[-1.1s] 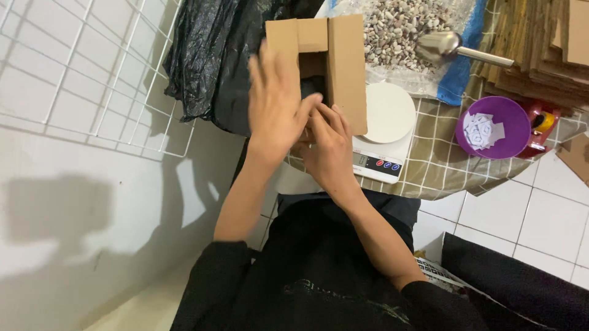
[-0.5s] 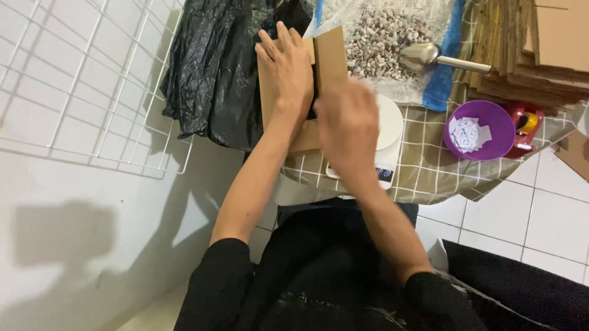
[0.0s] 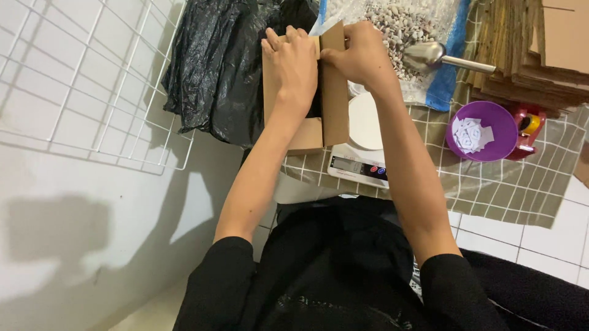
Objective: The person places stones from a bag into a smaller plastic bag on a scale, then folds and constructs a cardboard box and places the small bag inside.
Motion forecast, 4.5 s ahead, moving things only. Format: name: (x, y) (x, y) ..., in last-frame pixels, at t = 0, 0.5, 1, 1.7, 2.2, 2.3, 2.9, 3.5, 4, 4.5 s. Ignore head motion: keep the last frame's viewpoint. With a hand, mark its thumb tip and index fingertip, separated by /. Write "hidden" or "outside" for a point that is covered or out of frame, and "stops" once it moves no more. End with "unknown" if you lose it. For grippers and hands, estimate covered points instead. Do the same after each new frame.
brown cardboard box: (304, 90) (305, 90) (304, 90) (304, 88) (300, 91) (298, 92) (290, 91) stops
left hand: (297, 45)/(297, 40) (293, 46)/(298, 49) (296, 50)/(297, 47) (295, 46)/(294, 39) (283, 43)/(290, 45) (282, 50)/(291, 45) (283, 41)/(287, 40) (299, 51)/(290, 46) stops
right hand: (326, 55)/(348, 57) (346, 59)/(356, 49) (342, 59)/(347, 49) (344, 57)/(340, 58) (337, 54)/(325, 57) (335, 55)/(323, 56) (305, 72)/(311, 45) (269, 110)/(303, 58) stops

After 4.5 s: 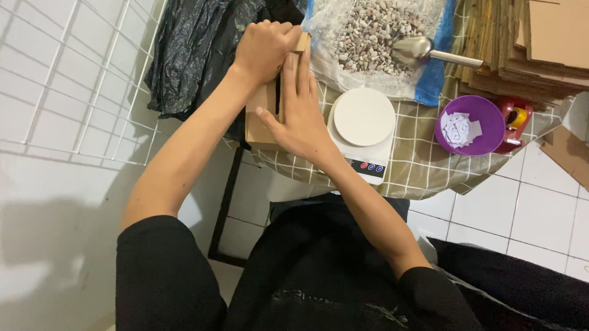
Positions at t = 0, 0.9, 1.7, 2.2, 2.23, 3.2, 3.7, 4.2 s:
brown cardboard box: (277, 88) (280, 90) (279, 89) (280, 87) (279, 86) (353, 79) (406, 84) outside
left hand: (283, 42)/(287, 42) (284, 34)/(302, 33) (298, 50)/(300, 50) (290, 43)/(295, 29) (286, 40)/(289, 21) (354, 79)/(315, 13) (412, 90)/(380, 14) outside
right hand: (255, 107)/(289, 55) (274, 102)/(289, 56) (284, 86)/(309, 58) (285, 85)/(314, 58) (285, 85)/(313, 57) (389, 40)/(385, 22) (449, 53)/(448, 35) outside

